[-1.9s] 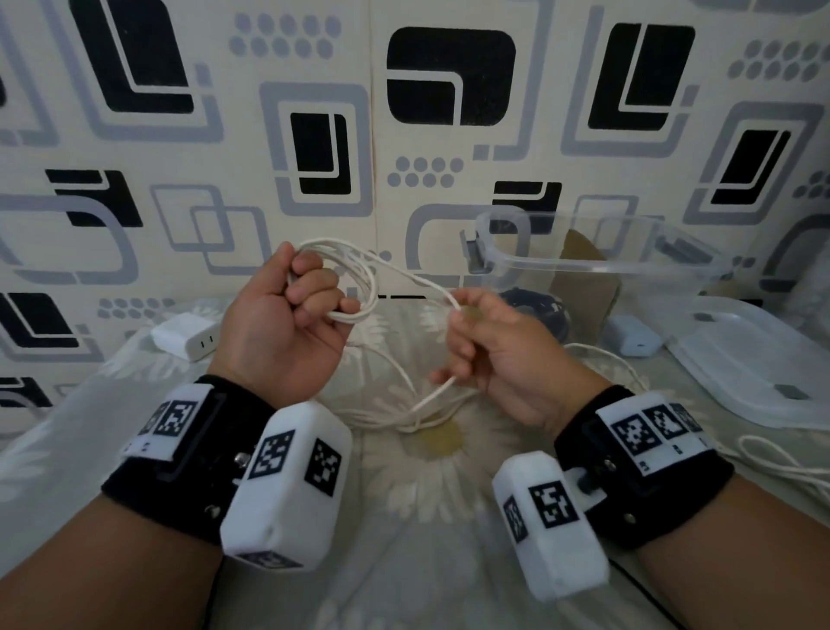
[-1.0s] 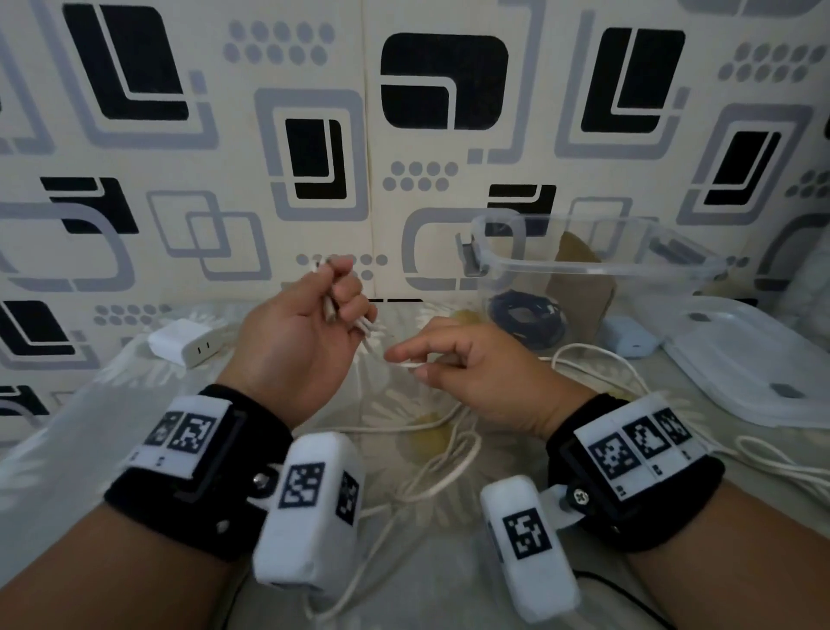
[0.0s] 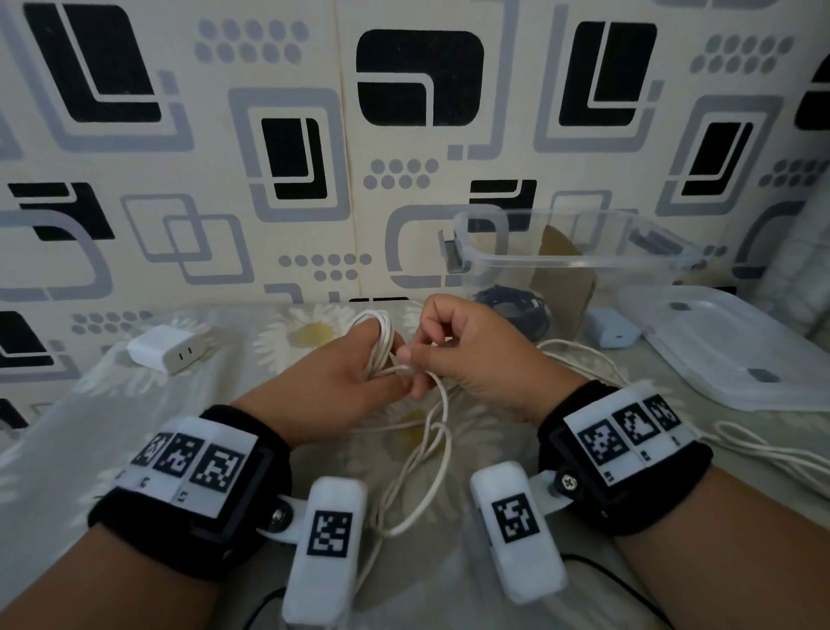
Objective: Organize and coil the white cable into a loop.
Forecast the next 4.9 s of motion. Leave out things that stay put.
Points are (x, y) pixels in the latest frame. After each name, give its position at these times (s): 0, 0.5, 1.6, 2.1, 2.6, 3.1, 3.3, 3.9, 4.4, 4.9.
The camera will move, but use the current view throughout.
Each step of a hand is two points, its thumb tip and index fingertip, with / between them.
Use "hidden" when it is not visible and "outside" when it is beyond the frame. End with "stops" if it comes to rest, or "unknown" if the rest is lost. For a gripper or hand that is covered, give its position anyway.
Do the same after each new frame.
white cable: (383, 343) (357, 275) (285, 321) (318, 293) (314, 297) (301, 295) (310, 302) (358, 274) (384, 307) (324, 297)
left hand: (417, 365)/(399, 361) (328, 274)/(324, 309) (254, 252)/(251, 267) (211, 263)/(211, 264) (210, 257)/(220, 245) (300, 239)/(310, 261) (315, 256)/(325, 272) (356, 292)/(355, 317) (339, 272)/(338, 292) (264, 250)/(264, 264)
right hand: (401, 349)/(440, 340) (419, 312)/(400, 322) (430, 338)/(412, 318) (402, 358)/(397, 366) (401, 364)/(405, 387) (395, 388)/(363, 339) (414, 318)/(411, 328) (463, 263)/(451, 284) (412, 316)/(411, 351) (395, 394)/(383, 359)

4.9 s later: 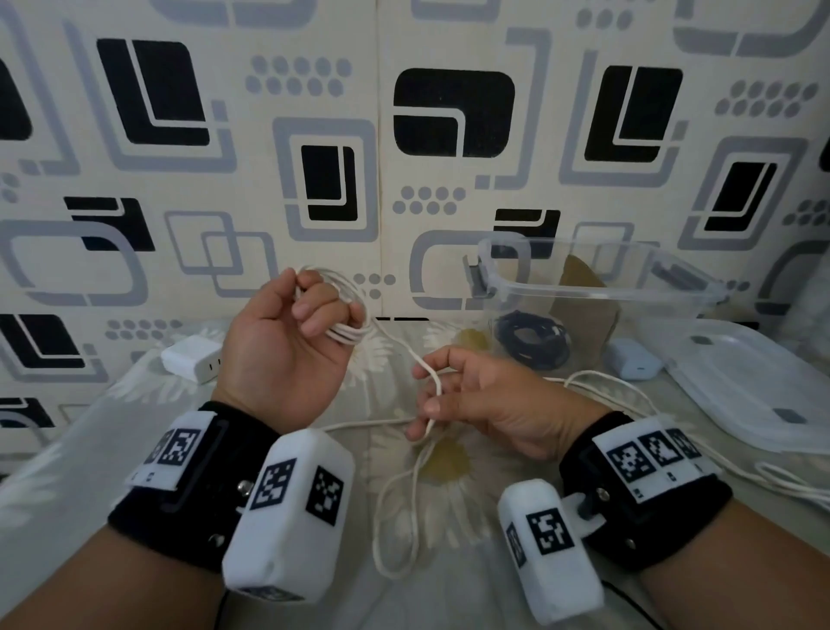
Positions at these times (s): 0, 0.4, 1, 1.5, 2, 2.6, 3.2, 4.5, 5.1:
white cable: (357, 318) (341, 323) (370, 323) (402, 331) (409, 355) (410, 366) (376, 331) (403, 205) (300, 223)
left hand: (303, 271)/(304, 285) (300, 268)/(321, 288) (365, 312)/(393, 319) (400, 323)/(419, 319) (412, 328)/(412, 390) (450, 368)/(417, 392) (360, 297)/(361, 343) (295, 237)/(297, 289) (232, 236)/(226, 283)
right hand: (420, 416)/(409, 380) (412, 409)/(371, 372) (408, 397)/(378, 380) (404, 401)/(386, 383) (420, 356)/(448, 347) (428, 355)/(446, 349) (437, 331)/(430, 315) (675, 123)/(649, 189) (735, 261)/(722, 281)

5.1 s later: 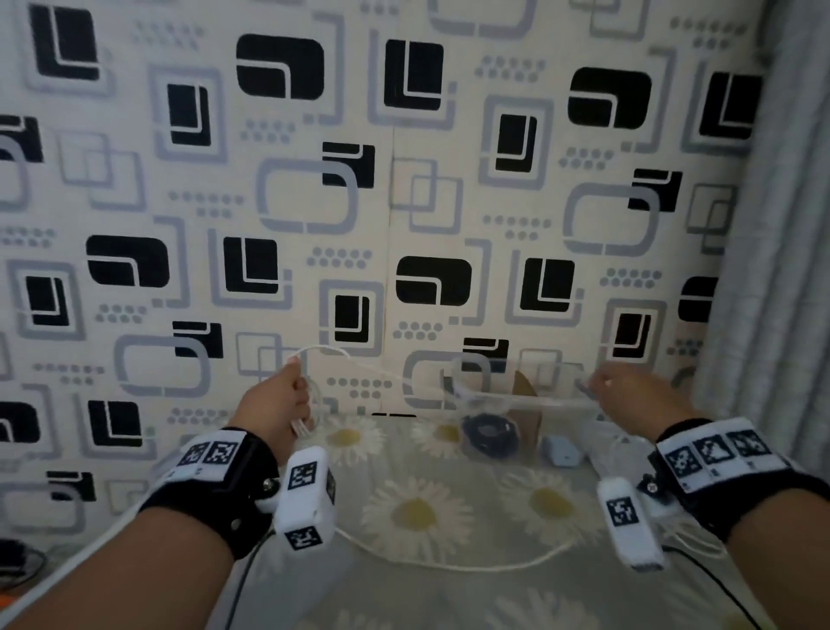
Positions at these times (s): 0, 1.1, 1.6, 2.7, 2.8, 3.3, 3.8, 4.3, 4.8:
white cable: (340, 353) (383, 376) (367, 355) (396, 407) (400, 411) (394, 423) (391, 402) (363, 383) (353, 395)
left hand: (299, 359)/(296, 386) (365, 326)/(353, 361) (332, 321)/(333, 336) (392, 383)/(400, 430) (396, 390)/(399, 436) (409, 431)/(398, 446) (357, 382)/(352, 415) (306, 360)/(318, 389) (300, 363)/(314, 390)
right hand: (592, 383)/(589, 395) (467, 374)/(460, 395) (409, 420)/(390, 419) (403, 411)/(425, 405) (403, 413)/(427, 407) (401, 422)/(423, 411) (426, 394)/(411, 404) (448, 403)/(457, 432) (464, 449)/(462, 453)

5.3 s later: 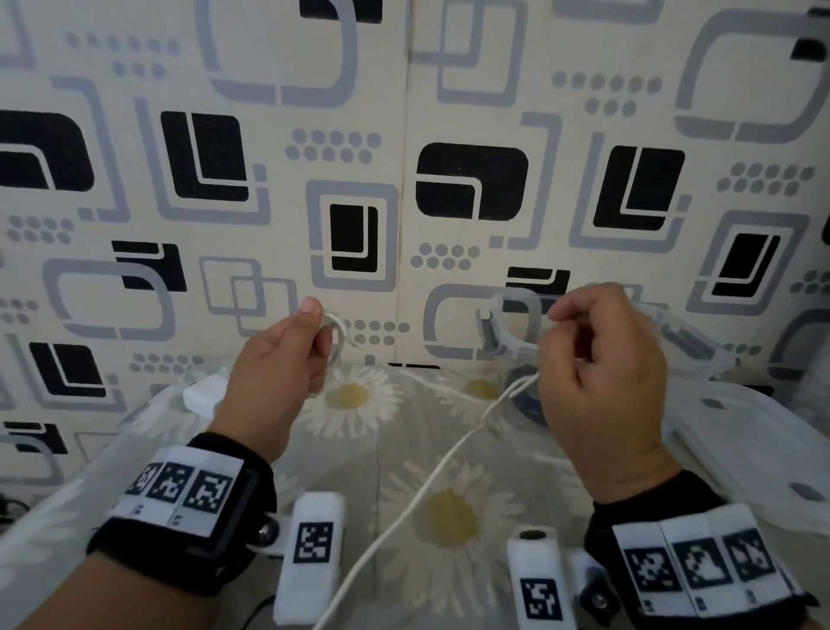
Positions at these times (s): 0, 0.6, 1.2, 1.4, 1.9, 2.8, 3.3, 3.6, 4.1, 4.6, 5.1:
white cable: (342, 338) (372, 354) (396, 373) (389, 366) (345, 339) (392, 363) (401, 436) (418, 428) (362, 357) (332, 339) (407, 405)
left hand: (312, 299)/(321, 351) (353, 312)/(354, 378) (337, 305)/(349, 371) (323, 296)/(339, 354) (280, 302)/(295, 319) (409, 362)/(423, 353) (415, 390)/(422, 432) (446, 467)/(447, 443) (385, 367)/(372, 353) (354, 352)/(332, 339) (421, 406)/(395, 438)
right hand: (565, 315)/(548, 319) (452, 360)/(446, 377) (436, 371)/(437, 411) (427, 382)/(421, 415) (398, 458)/(399, 436) (381, 481)/(388, 463) (398, 458)/(404, 450) (427, 433)/(445, 428) (468, 391)/(453, 401) (496, 376)/(498, 401) (513, 347)/(505, 363)

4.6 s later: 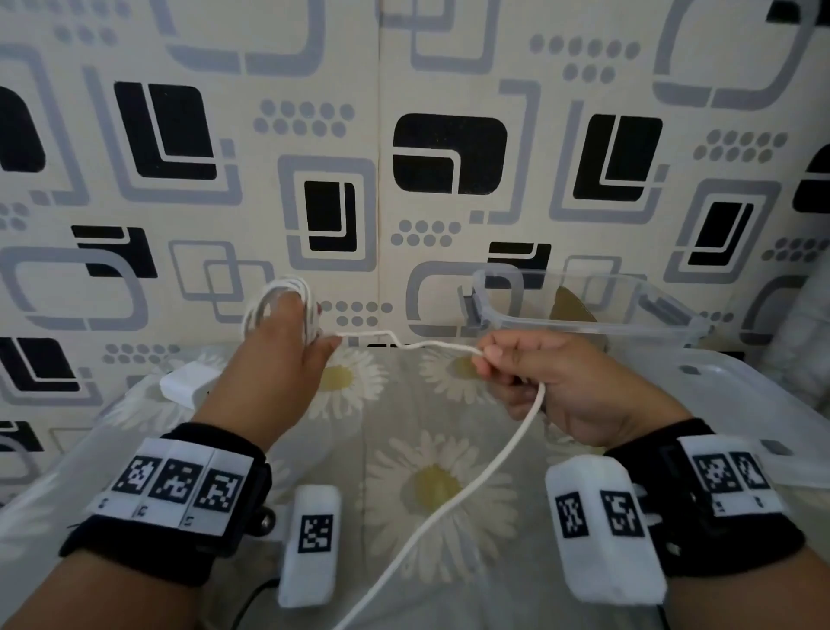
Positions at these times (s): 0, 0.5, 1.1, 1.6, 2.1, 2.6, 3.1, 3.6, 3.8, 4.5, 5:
white cable: (311, 318) (390, 383) (388, 365) (361, 346) (354, 294) (357, 223) (318, 201) (346, 175) (387, 149) (428, 143) (421, 125)
left hand: (335, 332)/(311, 319) (404, 383)/(380, 416) (351, 310)/(355, 367) (320, 286)/(332, 334) (309, 221)/(321, 269) (293, 127)/(293, 176) (222, 90)/(215, 129) (290, 60)/(289, 102) (331, 52)/(335, 91) outside/(398, 21) outside
right hand: (479, 349)/(481, 374) (495, 320)/(488, 336) (441, 362)/(441, 373) (441, 383)/(458, 374) (554, 301)/(565, 319) (713, 191)/(723, 225) (748, 217)/(758, 245) (566, 232)/(546, 277) (420, 287)/(420, 324) (613, 88)/(607, 112) (489, 225)/(472, 256)

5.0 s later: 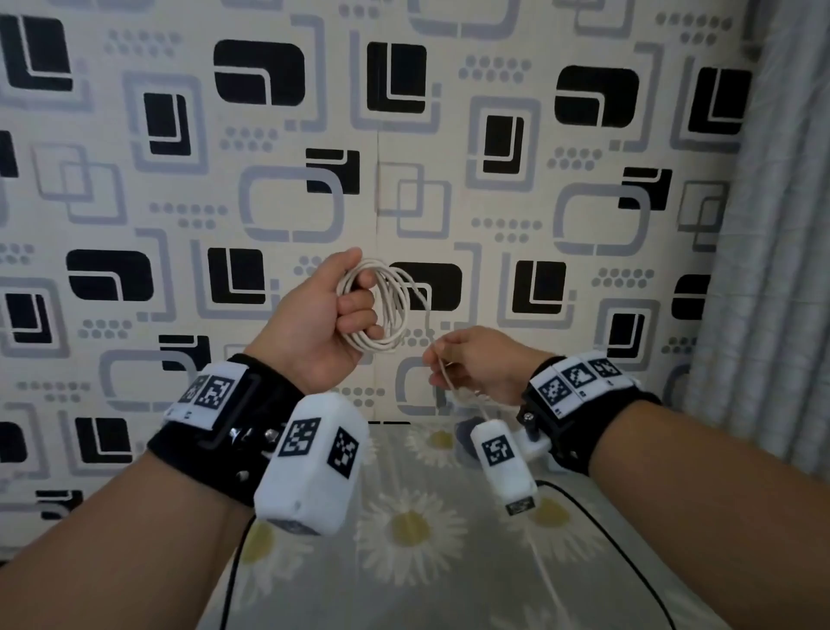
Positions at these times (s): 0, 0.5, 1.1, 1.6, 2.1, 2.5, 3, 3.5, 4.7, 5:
white cable: (392, 305) (381, 304) (358, 320) (345, 331) (387, 346) (387, 356) (387, 360) (364, 347) (399, 367) (412, 366)
left hand: (362, 248)/(366, 281) (340, 252)/(346, 282) (301, 271)/(318, 295) (343, 310)/(361, 309) (389, 331)/(401, 383) (412, 398)/(406, 387) (407, 394)/(392, 386) (377, 366)/(359, 378) (347, 334)/(341, 366) (363, 334)/(347, 370)
right hand: (437, 344)/(426, 364) (437, 346)/(448, 352) (399, 395)/(400, 419) (401, 388)/(386, 375) (403, 387)/(401, 373) (401, 391)/(407, 373) (429, 378)/(431, 388) (496, 326)/(509, 347) (471, 339)/(462, 354) (436, 346)/(433, 392)

